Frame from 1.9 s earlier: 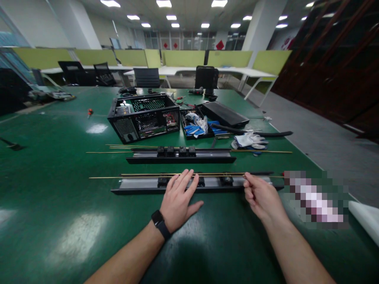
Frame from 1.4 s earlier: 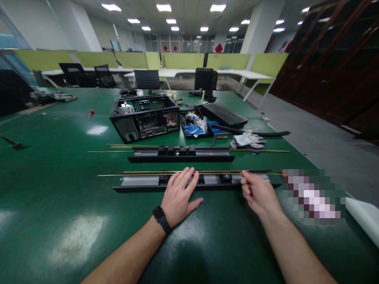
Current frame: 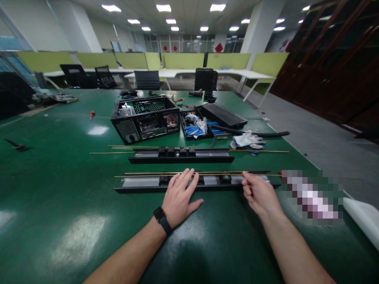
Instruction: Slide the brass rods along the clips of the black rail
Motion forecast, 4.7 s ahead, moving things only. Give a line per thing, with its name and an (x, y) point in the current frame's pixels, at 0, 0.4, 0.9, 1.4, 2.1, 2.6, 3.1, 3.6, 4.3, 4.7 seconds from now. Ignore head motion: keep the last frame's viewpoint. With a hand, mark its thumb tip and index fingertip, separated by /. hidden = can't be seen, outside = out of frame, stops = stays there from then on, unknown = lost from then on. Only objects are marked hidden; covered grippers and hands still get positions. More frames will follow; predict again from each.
long thin brass rod: (226, 174) (227, 175) (233, 174) (240, 173) (245, 174) (255, 174) (257, 174) (260, 174) (265, 174) (272, 175)

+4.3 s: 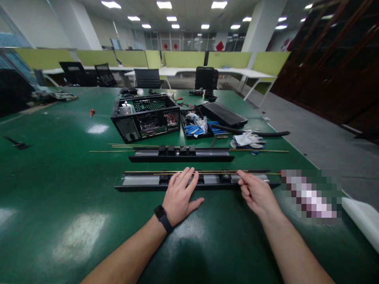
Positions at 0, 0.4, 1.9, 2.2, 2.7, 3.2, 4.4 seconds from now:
long thin brass rod: (264, 174) (271, 174) (283, 173) (283, 173) (298, 174) (307, 175) (316, 154)
right hand: (239, 171)/(243, 177) (245, 171)/(249, 175) (247, 170)/(253, 176) (241, 171)/(245, 176) (254, 170)/(261, 175) (260, 172)/(264, 174) (286, 152)/(291, 149)

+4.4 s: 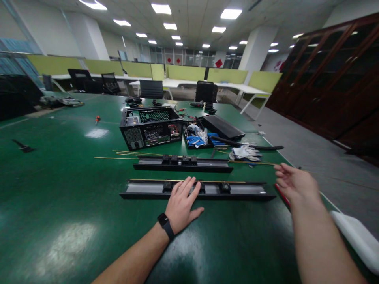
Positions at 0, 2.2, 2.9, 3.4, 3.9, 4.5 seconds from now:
long thin brass rod: (305, 170) hidden (197, 158) (200, 157) (198, 158) hidden

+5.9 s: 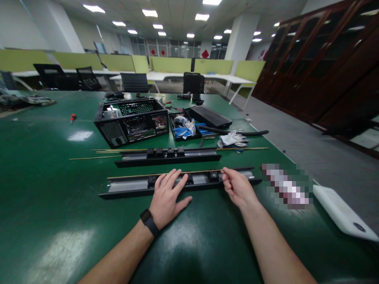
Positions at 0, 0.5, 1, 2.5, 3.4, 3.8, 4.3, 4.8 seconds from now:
left hand: (189, 196)/(188, 177) (189, 195)/(188, 177) (192, 192)/(191, 174) (198, 195)/(193, 172) stops

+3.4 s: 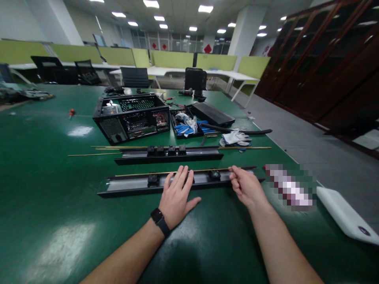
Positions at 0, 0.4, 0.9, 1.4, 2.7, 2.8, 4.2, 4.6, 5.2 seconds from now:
short brass rod: (172, 173) (170, 173) (161, 173) (164, 173) (183, 172) (183, 172) (159, 173) stops
right hand: (232, 166)/(231, 169) (228, 166)/(230, 171) (223, 166)/(226, 172) (225, 166)/(226, 171) (234, 165)/(235, 169) (235, 164)/(236, 169) (221, 167)/(221, 170) stops

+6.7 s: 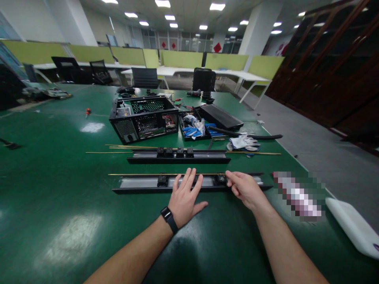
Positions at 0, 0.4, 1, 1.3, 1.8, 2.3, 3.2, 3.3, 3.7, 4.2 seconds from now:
short brass rod: (169, 174) (174, 174) (184, 174) (186, 174) (191, 174) (199, 174) (203, 174) stops
right hand: (227, 171)/(230, 180) (229, 170)/(232, 179) (236, 169)/(237, 175) (234, 171)/(234, 176) (236, 170)/(238, 176) (237, 171)/(238, 175) (241, 170)/(243, 175) stops

